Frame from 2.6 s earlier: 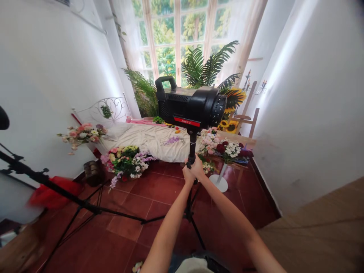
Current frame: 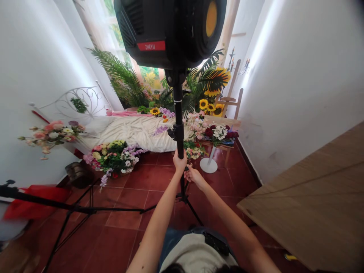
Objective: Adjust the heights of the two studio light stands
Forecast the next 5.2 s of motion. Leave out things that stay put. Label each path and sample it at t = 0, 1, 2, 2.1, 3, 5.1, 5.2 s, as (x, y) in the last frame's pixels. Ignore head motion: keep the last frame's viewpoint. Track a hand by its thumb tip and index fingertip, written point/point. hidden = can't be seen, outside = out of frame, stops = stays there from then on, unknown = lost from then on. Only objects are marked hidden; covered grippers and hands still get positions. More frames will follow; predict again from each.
left hand: (186, 151)/(185, 151) (187, 152)/(186, 152) (186, 152)/(186, 152) (185, 152)/(186, 152) (186, 152)/(185, 152) (2, 261)/(1, 268) outside

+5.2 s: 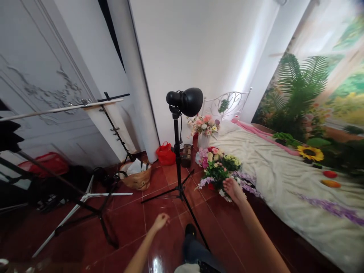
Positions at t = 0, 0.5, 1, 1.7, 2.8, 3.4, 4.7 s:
left hand: (171, 214)/(168, 218) (178, 142)/(177, 140) (176, 140)/(176, 139) (176, 140)/(175, 139) (175, 140)/(175, 139) (175, 141)/(174, 140) (178, 145)/(178, 146)
right hand: (228, 178)/(227, 182) (187, 156)/(186, 151) (183, 156)/(181, 152) (182, 154)/(182, 150) unknown

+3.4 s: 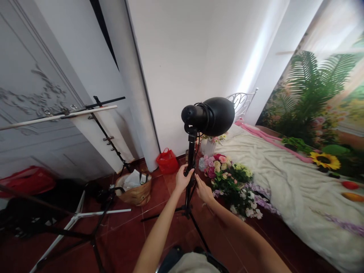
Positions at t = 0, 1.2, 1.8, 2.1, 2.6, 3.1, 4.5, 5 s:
light stand with black dome lamp: (191, 155) (191, 156) (193, 134) (193, 135) (194, 128) (192, 147) stops
left hand: (193, 170)/(190, 166) (194, 171)/(193, 171) (194, 173)/(194, 172) (195, 173)/(194, 173) (196, 174)/(195, 172) (194, 175)/(194, 177) (195, 172)/(195, 173) (194, 171)/(194, 171)
right hand: (200, 188)/(195, 176) (183, 167)/(187, 167) (183, 147)/(188, 146) (183, 146)/(188, 146) (184, 141)/(188, 141) (184, 157)/(188, 157) (196, 172)/(196, 173) (198, 179)/(196, 176)

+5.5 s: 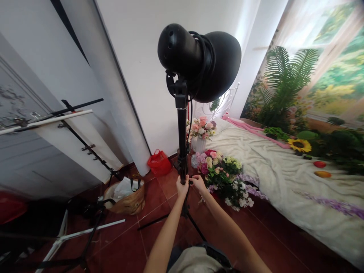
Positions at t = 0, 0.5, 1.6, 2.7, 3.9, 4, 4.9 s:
light stand with black dome lamp: (183, 150) (183, 151) (185, 152) (180, 152) (200, 195) stops

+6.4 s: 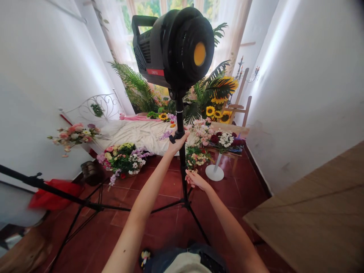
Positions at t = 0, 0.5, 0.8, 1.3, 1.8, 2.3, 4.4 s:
light stand with black ZHEYU LED light: (180, 127) (181, 138) (182, 143) (180, 136) (181, 145) (183, 145) hidden
left hand: (189, 133)/(187, 132) (189, 146)/(187, 144) (188, 150)/(187, 148) (189, 144)/(187, 143) (188, 152)/(187, 152) (188, 153)/(186, 154) (63, 254)/(69, 249)
right hand: (186, 171)/(186, 180) (187, 175)/(186, 172) (185, 172)/(188, 172) (186, 170)/(188, 171) (185, 171)/(188, 172) (188, 169)/(186, 178) (133, 183)/(134, 182)

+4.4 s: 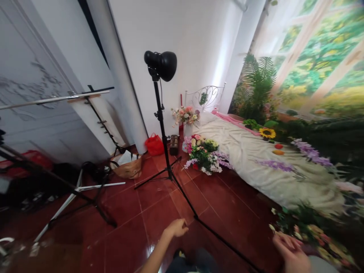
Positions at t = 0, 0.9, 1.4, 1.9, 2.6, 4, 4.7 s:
left hand: (187, 231)/(187, 227) (162, 135)/(160, 131) (161, 112)/(161, 114) (161, 109)/(161, 111) (161, 109)/(161, 112) (161, 110)/(161, 112) (163, 122)/(162, 124)
right hand: (290, 241)/(300, 246) (180, 136)/(179, 138) (168, 136)/(168, 133) (167, 136)/(167, 134) (167, 134)/(165, 133) (167, 135)/(167, 136) (168, 137)/(166, 132)

